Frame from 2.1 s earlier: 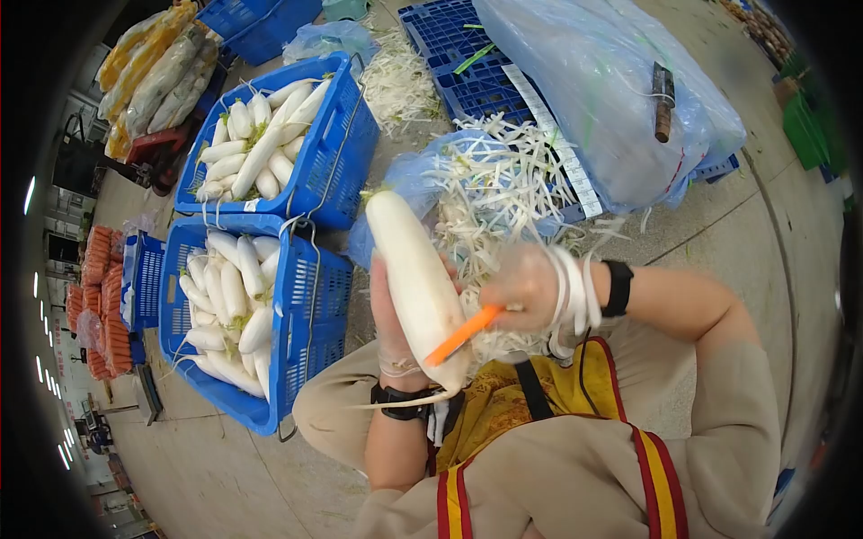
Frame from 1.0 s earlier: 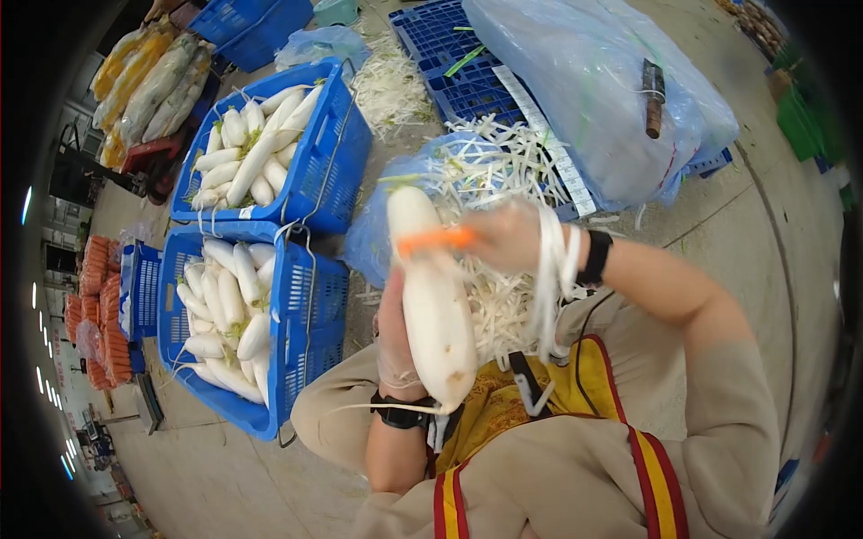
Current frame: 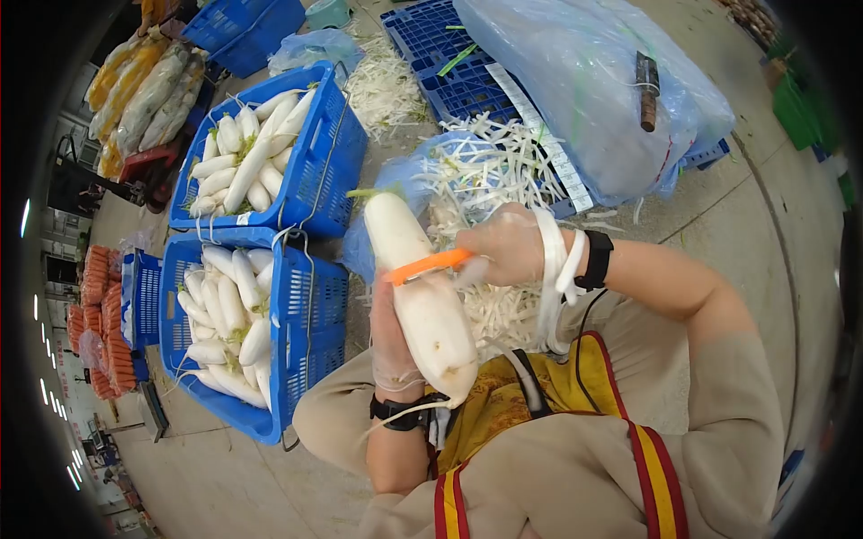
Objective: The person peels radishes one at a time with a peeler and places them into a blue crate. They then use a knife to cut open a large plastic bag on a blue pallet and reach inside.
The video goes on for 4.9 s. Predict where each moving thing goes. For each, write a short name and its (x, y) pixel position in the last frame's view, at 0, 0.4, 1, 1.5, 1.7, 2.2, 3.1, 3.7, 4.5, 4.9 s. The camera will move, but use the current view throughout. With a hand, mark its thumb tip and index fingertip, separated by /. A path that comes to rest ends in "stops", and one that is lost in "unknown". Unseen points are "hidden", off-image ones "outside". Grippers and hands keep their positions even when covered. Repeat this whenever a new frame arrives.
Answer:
orange peeler: (429, 265) (446, 159) (428, 224) (428, 250) (433, 197) (452, 166) (425, 256) (424, 238) (456, 143) (441, 197)
white radish with brown blemishes: (421, 296) (443, 302) (434, 308) (424, 308) (434, 312) (458, 301) (381, 282) (342, 280) (483, 277) (458, 289)
left hand: (377, 267)/(423, 252) (400, 269)/(456, 253) (387, 281)/(434, 262) (379, 270)/(428, 254) (402, 282)/(440, 265) (434, 288)/(464, 271) (343, 271)/(362, 254) (303, 304)/(323, 262) (494, 289)/(482, 262) (466, 279)/(449, 261)
right hand: (461, 273)/(472, 263) (479, 187)/(467, 176) (467, 234)/(456, 227) (464, 256)/(456, 251) (467, 209)/(471, 214) (488, 183)/(481, 182) (465, 255)/(454, 247) (441, 273)/(432, 268) (484, 175)/(482, 180) (481, 218)/(479, 211)

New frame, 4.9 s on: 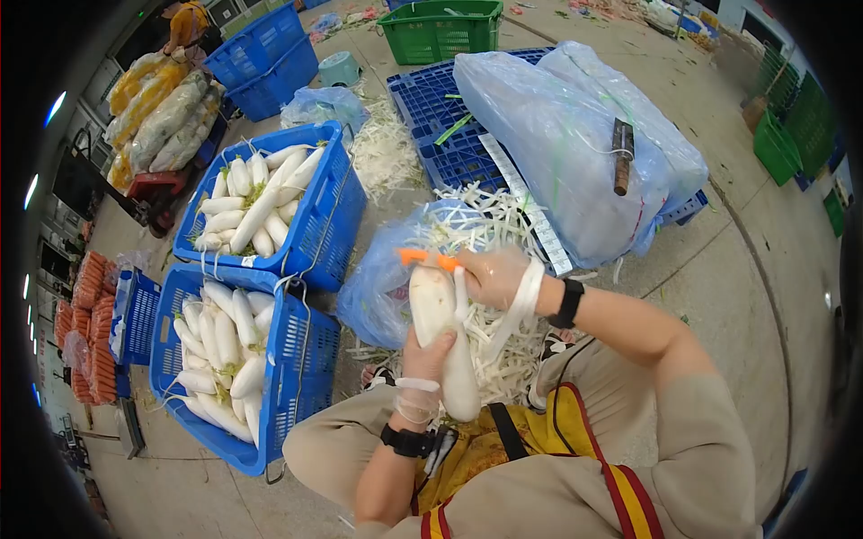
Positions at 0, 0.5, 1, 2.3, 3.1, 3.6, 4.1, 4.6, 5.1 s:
orange peeler: (430, 259) (432, 268) (420, 308) (420, 299) (457, 221) (442, 256) (456, 245) (452, 223) (473, 240)
white radish with brown blemishes: (442, 340) (437, 345) (431, 308) (421, 340) (381, 353) (397, 348) (285, 304) (209, 322) (209, 322)
left hand: (449, 330)/(435, 315) (440, 331)/(435, 315) (447, 333)/(422, 314) (426, 332)/(434, 325) (354, 330)/(404, 299) (374, 322)/(394, 317) (253, 318)/(265, 303) (334, 250)/(337, 246) (399, 298)/(396, 305)
right hand: (463, 278)/(462, 272) (465, 270)/(467, 265) (452, 316)/(466, 309) (451, 308)/(461, 300) (480, 238)/(486, 245) (469, 269)/(479, 269) (480, 258)/(492, 261) (472, 235)/(486, 239) (486, 246)/(493, 250)

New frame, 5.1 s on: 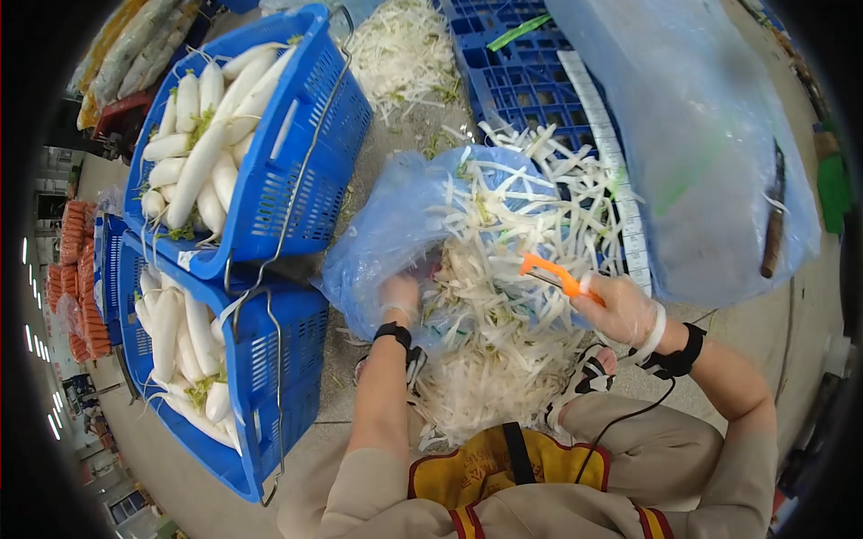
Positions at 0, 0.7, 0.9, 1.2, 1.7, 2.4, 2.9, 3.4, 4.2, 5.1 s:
orange peeler: (553, 275) (531, 254) (540, 266) (564, 281) (523, 526) (511, 389) (473, 447) outside (470, 493) (494, 382)
white radish with long root: hidden (413, 273) (442, 268) (484, 334) outside outside outside (411, 536) (467, 520) outside
left hand: (408, 274)/(404, 280) (409, 255)/(411, 253) (430, 256)/(445, 259) (488, 370)/(496, 349) outside/(477, 531) outside/(497, 521) (430, 529)/(488, 516) (374, 525)/(443, 513) (437, 519)/(483, 493) (429, 536)/(495, 521)
right hand: (577, 302)/(581, 302) (550, 275)/(553, 278) (560, 293)/(559, 290) (579, 326)/(567, 325) outside/(491, 517) (550, 418)/(549, 399) (537, 460)/(534, 442) outside (533, 500)/(544, 479) (527, 415)/(525, 392)

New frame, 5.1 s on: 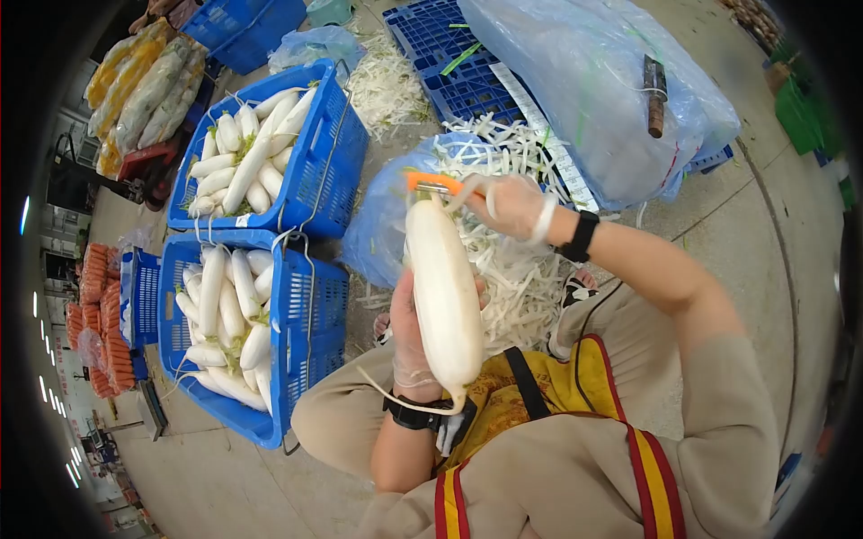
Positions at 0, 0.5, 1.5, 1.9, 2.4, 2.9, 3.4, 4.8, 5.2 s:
orange peeler: (441, 183) (438, 226) (448, 318) (450, 246) (452, 297) (456, 353) (456, 352) (437, 305) (449, 345)
white radish with long root: (444, 294) (434, 292) (414, 289) (427, 289) (425, 290) (413, 288) (411, 289) stops
left hand: (411, 266)/(455, 250) (394, 262)/(440, 244) (374, 280)/(426, 257) (378, 274)/(431, 248) (383, 269)/(432, 251) (374, 267)/(419, 254) (374, 264)/(420, 254) (377, 271)/(427, 258) (375, 271)/(425, 260)
right hand: (465, 202)/(465, 199) (467, 236)/(460, 229) (476, 292)/(471, 290) (480, 260)/(484, 248) (473, 282)/(476, 273) (479, 314)/(492, 307) (478, 322)/(478, 309) (465, 301)/(470, 286) (480, 321)/(476, 309)

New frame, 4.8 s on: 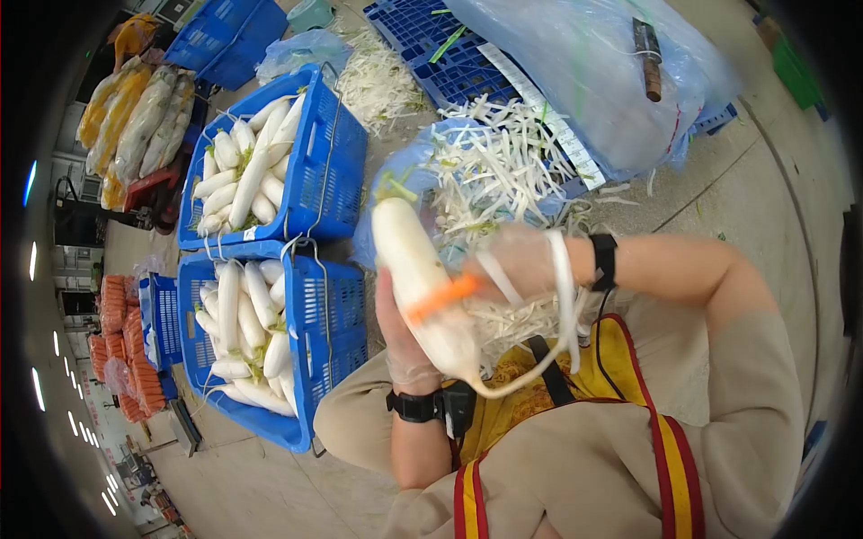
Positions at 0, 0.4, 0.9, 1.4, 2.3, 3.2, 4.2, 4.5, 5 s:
orange peeler: (444, 298) (459, 338) (444, 291) (428, 255) (445, 209) (442, 193) (479, 167) (490, 186) (480, 144)
white radish with long root: (423, 287) (420, 290) (426, 291) (436, 295) (444, 255) (372, 273) (414, 214) (413, 215) (448, 193)
left hand: (378, 270)/(429, 252) (377, 270)/(427, 254) (386, 272)/(439, 252) (396, 270)/(441, 254) (462, 282)/(422, 247) (332, 280)/(346, 261) (430, 225)/(428, 223) (428, 228)/(400, 224) (470, 228)/(461, 209)
right hand: (471, 291)/(475, 275) (489, 311)/(483, 299) (480, 284)/(476, 278) (470, 251)/(464, 242) (474, 212)/(486, 208) (475, 222)/(474, 210) (497, 174)/(504, 173) (504, 192)/(510, 192) (482, 147)/(474, 161)

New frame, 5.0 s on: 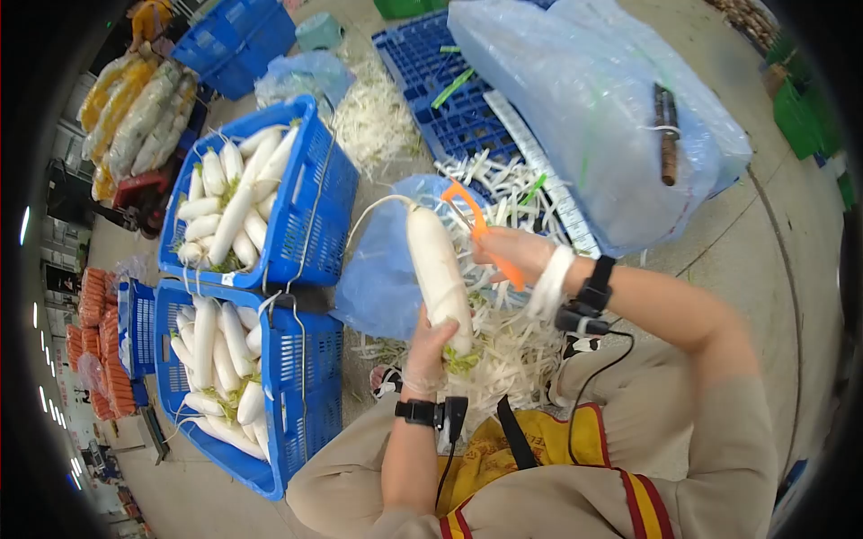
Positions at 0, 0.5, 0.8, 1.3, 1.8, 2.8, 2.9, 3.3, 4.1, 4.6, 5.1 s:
orange peeler: (479, 230) (441, 374) (448, 350) (443, 326) (477, 252) (456, 286) (450, 266) (551, 133) (434, 319) (409, 263) (367, 241)
white radish with long root: (438, 279) (435, 356) (429, 368) (435, 383) (426, 324) (460, 349) (478, 359) (500, 355) (280, 347) (193, 333) (193, 333)
left hand: (458, 322)/(450, 294) (462, 432)/(455, 385) (457, 450)/(465, 401) (437, 467)/(483, 398) (459, 394)/(418, 356) (486, 415)/(466, 368) (500, 429)/(487, 380) (513, 443)/(484, 387) (182, 377)/(185, 341) (362, 289)/(361, 282) (408, 276)/(399, 266)
right hand: (481, 237)/(470, 246) (490, 380)/(491, 359) (483, 363)/(490, 347) (483, 341)/(487, 322) (505, 278)/(508, 266) (449, 354)/(446, 326) (455, 340)/(450, 318) (541, 185)/(545, 163) (468, 363)/(446, 340) (414, 286)/(430, 264) (385, 281)/(388, 277)

